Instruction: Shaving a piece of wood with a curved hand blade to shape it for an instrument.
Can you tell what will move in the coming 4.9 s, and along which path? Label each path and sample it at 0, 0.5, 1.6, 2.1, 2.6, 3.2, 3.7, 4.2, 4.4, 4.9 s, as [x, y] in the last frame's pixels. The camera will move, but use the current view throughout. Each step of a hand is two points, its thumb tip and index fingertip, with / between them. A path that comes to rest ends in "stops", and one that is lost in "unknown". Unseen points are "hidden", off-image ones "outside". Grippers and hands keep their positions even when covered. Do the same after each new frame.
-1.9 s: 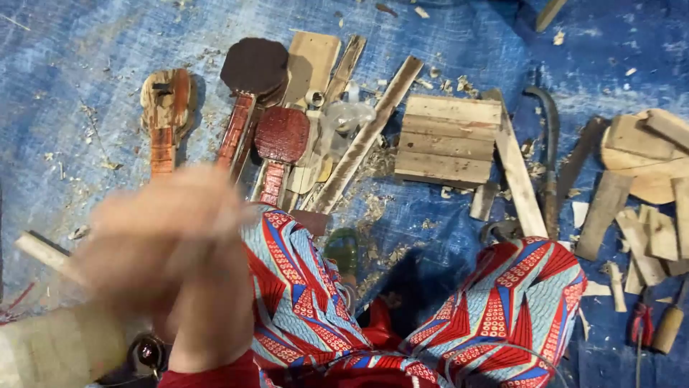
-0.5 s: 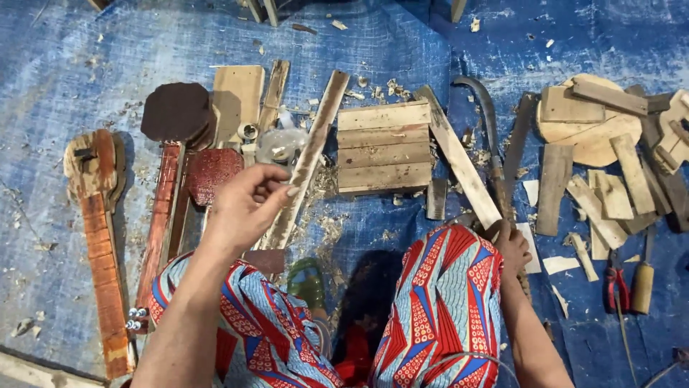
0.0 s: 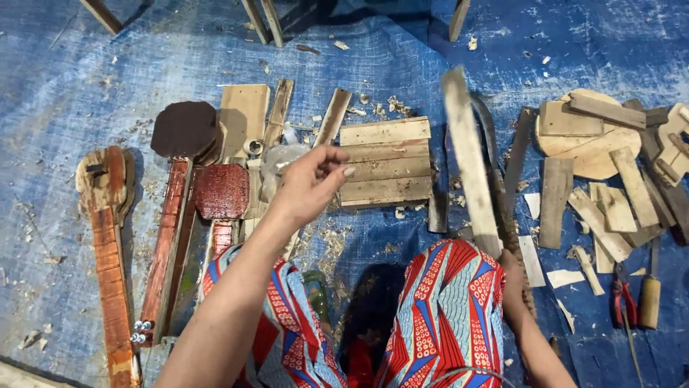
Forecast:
pale tapered wood plank: [473, 167] [351, 176] [285, 181] [278, 173] [288, 179] [300, 190] [288, 194] [287, 152] [270, 120] [329, 224]
curved blade with long wooden handle: [501, 196] [501, 196] hidden hidden hidden outside [453, 309] [438, 256] [442, 248] [469, 183]
left hand: [344, 174]/[346, 160] [273, 101]/[272, 101] [186, 162]/[201, 116] [217, 152]/[226, 104] [238, 138]/[240, 105] [247, 125]/[246, 105] [197, 125]/[212, 124] [232, 84]/[224, 57] [173, 17]/outside [325, 100]/[305, 105]
right hand: [492, 250]/[491, 256] [449, 243]/[449, 223] unknown

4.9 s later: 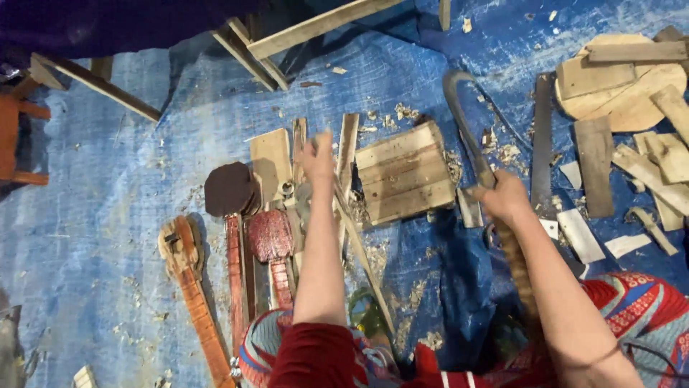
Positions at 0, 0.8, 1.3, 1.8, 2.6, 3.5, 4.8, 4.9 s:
pale tapered wood plank: [357, 246] [364, 245] [361, 241] [364, 253] [300, 166] [297, 177] [305, 174] [306, 175]
curved blade with long wooden handle: [487, 180] [458, 136] [450, 141] [445, 143] [406, 48] [410, 245] [403, 255] [405, 260]
square slatted wooden block: [405, 174] [406, 163] [403, 170] [403, 177] [400, 188] stops
left hand: [328, 131]/[315, 137] [354, 158]/[357, 167] [347, 171]/[355, 184] [354, 181]/[358, 191] [264, 117]/[249, 82] [186, 149]/[213, 146] [217, 129]/[227, 121] [217, 129]/[226, 121]
right hand: [472, 197]/[484, 187] [439, 143]/[454, 139] [432, 154]/[441, 151] [432, 163]/[438, 155] [389, 88]/[388, 65] [403, 265]/[404, 254] [392, 282]/[397, 272] [393, 280]/[399, 273]

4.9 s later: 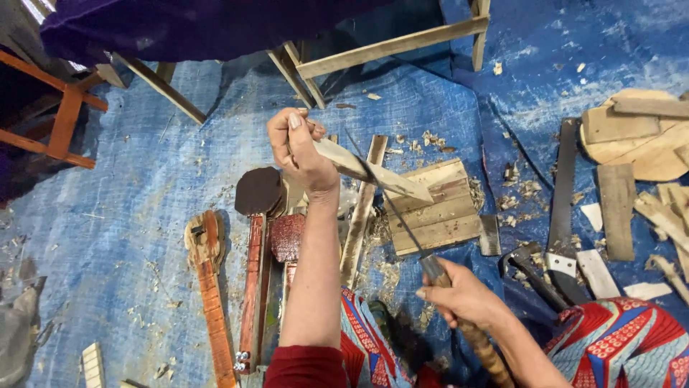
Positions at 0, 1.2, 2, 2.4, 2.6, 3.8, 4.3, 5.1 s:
pale tapered wood plank: [361, 169] [350, 165] [347, 151] stops
curved blade with long wooden handle: [434, 269] [430, 268] [440, 255] [431, 258] [426, 260] [431, 258] [432, 261] [432, 252]
left hand: [292, 120]/[300, 114] [290, 118]/[296, 119] [294, 107]/[307, 112] [283, 109]/[290, 108] [283, 109]/[290, 109] [290, 116]/[297, 114] [294, 113]/[301, 113] [278, 112]/[300, 118]
right hand: [420, 287]/[427, 281] [416, 285]/[426, 280] [430, 274]/[432, 266] [417, 280]/[424, 272] [414, 284]/[421, 276] [418, 282]/[425, 277] [420, 284]/[427, 279] [422, 276]/[424, 272]

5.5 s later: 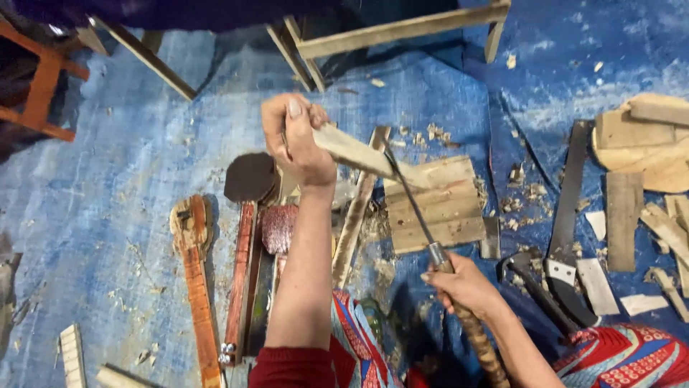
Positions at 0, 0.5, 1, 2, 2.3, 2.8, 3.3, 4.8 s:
left hand: [291, 105]/[300, 108] [278, 99]/[296, 102] [275, 99]/[294, 105] [279, 99]/[294, 104] [279, 99]/[293, 103] [290, 106]/[298, 106] [289, 111]/[292, 110] [306, 106]/[310, 105]
right hand: [426, 280]/[432, 276] [427, 285]/[428, 279] [426, 279]/[430, 273] [427, 276]/[431, 274] [436, 270]/[439, 268] [420, 291]/[426, 282] [418, 288]/[422, 281] [424, 287]/[430, 283]

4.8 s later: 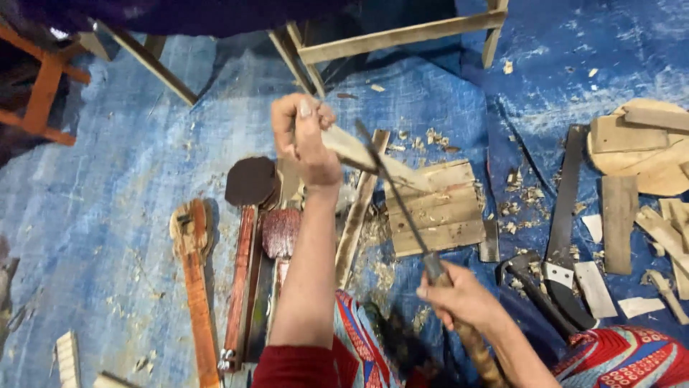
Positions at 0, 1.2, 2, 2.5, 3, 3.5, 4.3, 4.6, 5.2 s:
pale tapered wood plank: [363, 156] [359, 156] [358, 149] [365, 151] [375, 159] [373, 162] [334, 161] [326, 162] [347, 147]
curved blade with long wooden handle: [434, 268] [439, 267] [445, 258] [447, 263] [450, 280] [448, 277] [427, 265] [408, 276] [427, 267]
left hand: [307, 111]/[310, 111] [314, 119]/[297, 91] [310, 114]/[292, 73] [330, 118]/[326, 79] [347, 133]/[349, 95] [340, 132]/[341, 96] [277, 122]/[246, 104] [264, 126]/[233, 110] [302, 116]/[266, 98]
right hand: [421, 290]/[427, 286] [424, 287]/[430, 283] [431, 277]/[436, 276] [431, 288]/[437, 283] [436, 304]/[442, 296] [432, 295]/[439, 290] [413, 283]/[420, 282] [399, 302]/[403, 294] [414, 293]/[419, 288]

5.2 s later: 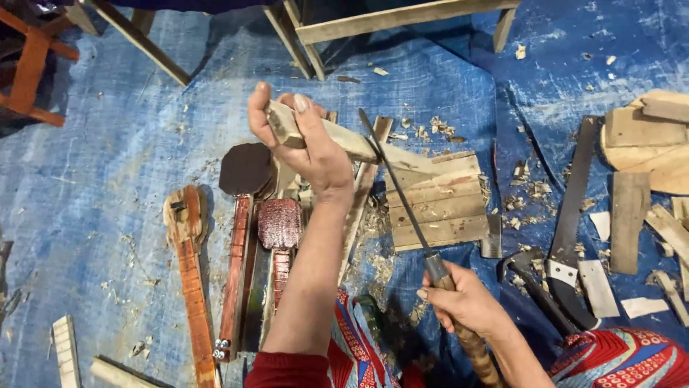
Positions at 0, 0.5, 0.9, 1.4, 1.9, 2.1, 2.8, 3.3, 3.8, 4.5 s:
curved blade with long wooden handle: [437, 269] [431, 282] [430, 284] [426, 278] [433, 290] [429, 275] [429, 273] [433, 284] [436, 273] [431, 283]
left hand: [302, 110]/[261, 89] [287, 106]/[250, 90] [289, 111]/[253, 97] [289, 110]/[256, 94] [302, 101]/[270, 88] [294, 104]/[264, 92] [299, 111]/[270, 99] [297, 106]/[267, 95] [305, 106]/[274, 94] [297, 106]/[266, 93]
right hand: [422, 297]/[428, 292] [420, 309]/[424, 297] [416, 311]/[421, 300] [414, 305]/[417, 295] [418, 310]/[423, 299] [415, 304]/[422, 295] [419, 301]/[421, 295] [419, 308]/[425, 300] [423, 303]/[429, 295] [419, 310]/[427, 302]

